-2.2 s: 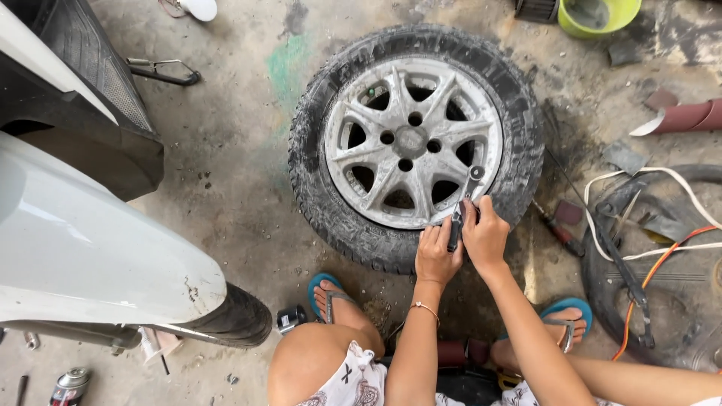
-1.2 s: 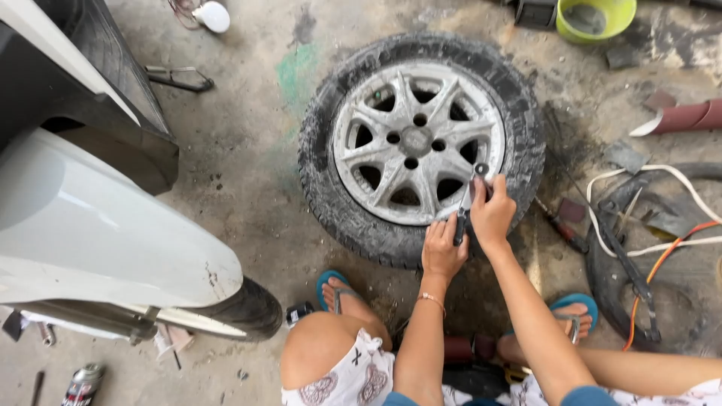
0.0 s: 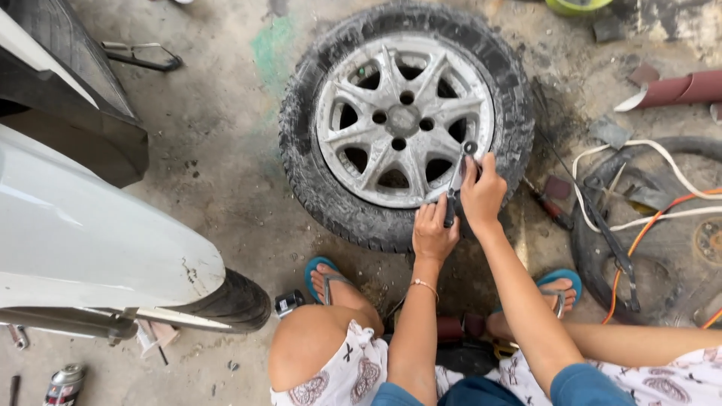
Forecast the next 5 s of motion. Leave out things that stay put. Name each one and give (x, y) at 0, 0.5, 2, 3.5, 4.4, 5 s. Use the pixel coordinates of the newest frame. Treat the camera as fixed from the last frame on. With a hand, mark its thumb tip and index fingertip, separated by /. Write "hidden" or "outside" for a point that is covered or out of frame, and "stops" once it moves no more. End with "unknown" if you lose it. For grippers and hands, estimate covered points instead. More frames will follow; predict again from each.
small folded piece of maroon sandpaper: (473, 169) (469, 188) (469, 164) (475, 170) (465, 190) (476, 165)
right hand: (467, 165)/(473, 179) (465, 177)/(472, 191) (462, 164)/(471, 174) (468, 162)/(473, 176) (457, 180)/(463, 193) (469, 158)/(473, 171)

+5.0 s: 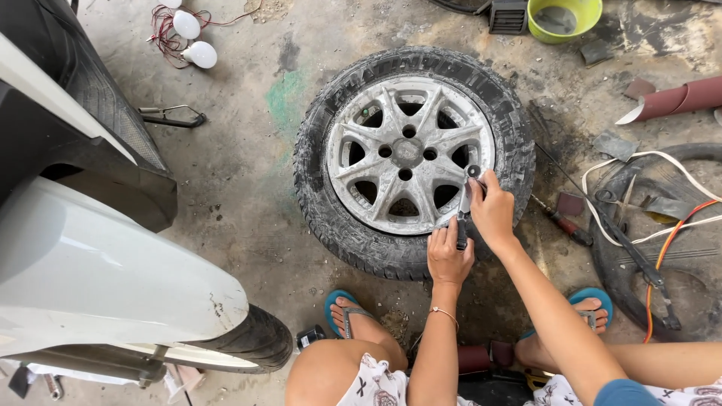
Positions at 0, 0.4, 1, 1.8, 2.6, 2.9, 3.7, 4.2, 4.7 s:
small folded piece of maroon sandpaper: (479, 186) (480, 189) (472, 199) (475, 188) (476, 200) (477, 189) (473, 205) (475, 201) (483, 190)
right hand: (472, 180)/(478, 192) (469, 185)/(477, 196) (464, 193)/(472, 206) (470, 187)/(477, 199) (467, 193)/(477, 202) (466, 187)/(476, 196) (464, 195)/(474, 206) (467, 192)/(476, 203) (476, 182)/(482, 197)

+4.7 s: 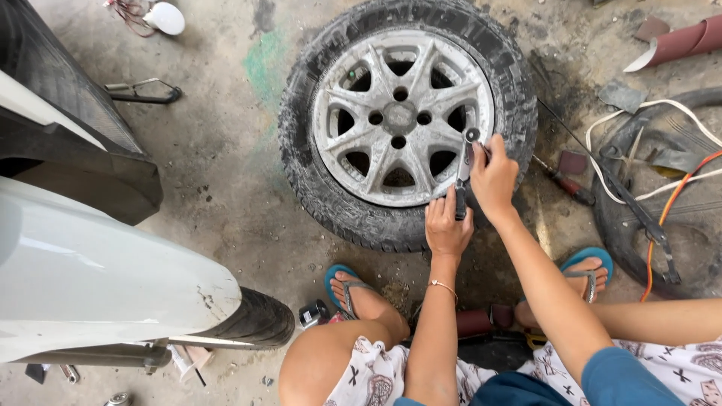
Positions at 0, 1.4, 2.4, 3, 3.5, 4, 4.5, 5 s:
small folded piece of maroon sandpaper: (482, 153) (473, 161) (478, 153) (476, 159) (481, 155) (507, 183) (497, 185) (497, 209)
right hand: (475, 146)/(481, 162) (468, 152)/(474, 165) (471, 148)/(477, 162) (468, 155)/(476, 167) (472, 145)/(484, 156) (507, 182)/(508, 169) (493, 183)/(518, 162) (485, 206)/(508, 191)

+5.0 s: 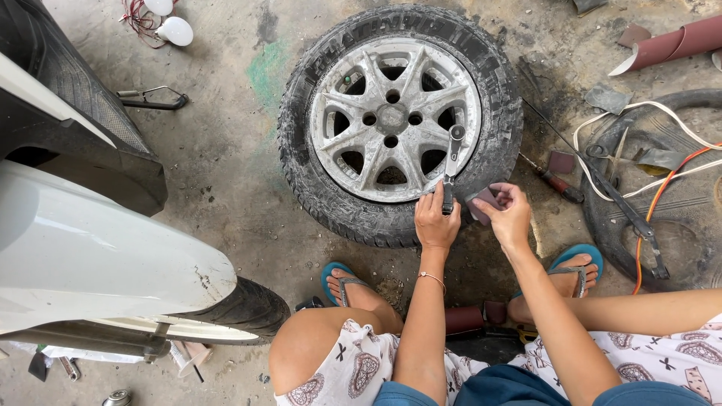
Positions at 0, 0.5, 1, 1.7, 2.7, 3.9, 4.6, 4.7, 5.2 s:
small folded piece of maroon sandpaper: (485, 204) (486, 178) (469, 156) (474, 160) (474, 157) (469, 178) (471, 172) (474, 150) (470, 174)
right hand: (474, 201)/(496, 187) (469, 184)/(489, 163) (452, 150)/(465, 148) (456, 156)/(470, 160) (458, 152)/(473, 156) (456, 163)/(472, 167) (459, 162)/(475, 163) (460, 149)/(479, 151) (454, 162)/(472, 163)

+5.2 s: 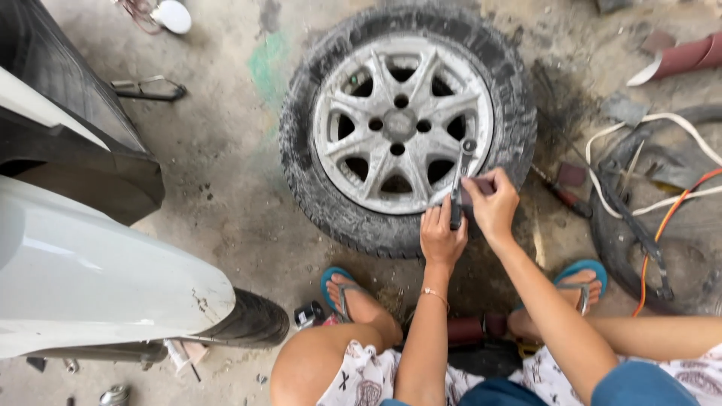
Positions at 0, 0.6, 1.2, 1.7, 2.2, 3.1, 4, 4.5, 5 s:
small folded piece of maroon sandpaper: (478, 188) (478, 178) (479, 171) (478, 180) (480, 173) (482, 157) (484, 173) (478, 181) (478, 172)
right hand: (463, 176)/(481, 178) (462, 166)/(483, 171) (464, 163)/(484, 168) (461, 172)/(481, 174) (464, 163)/(483, 168) (469, 157)/(486, 163) (472, 163)/(486, 169) (470, 168)/(483, 175) (462, 163)/(481, 167)

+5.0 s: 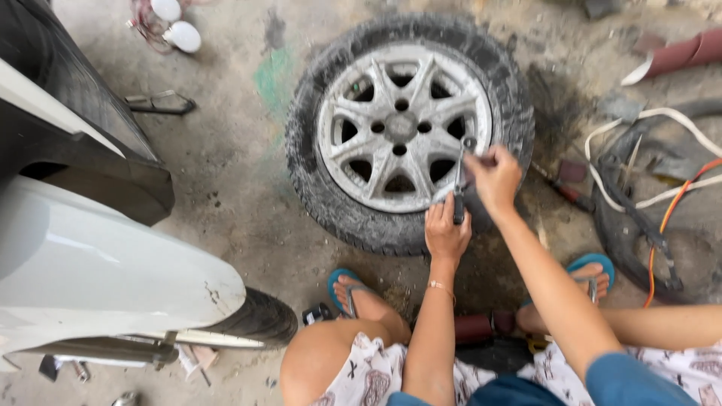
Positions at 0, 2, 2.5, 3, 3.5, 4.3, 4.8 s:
ratchet wrench with black handle: (460, 180) (430, 172) (428, 172) (426, 164) (426, 160) (404, 156) (422, 149)
small folded piece of maroon sandpaper: (479, 165) hidden (520, 179) (520, 141) (473, 129) (550, 209) (645, 308)
left hand: (463, 203)/(450, 187) (443, 205)/(423, 188) (440, 206)/(418, 191) (439, 190)/(421, 183) (438, 185)/(426, 187) (421, 182)/(413, 189) (435, 179)/(428, 182)

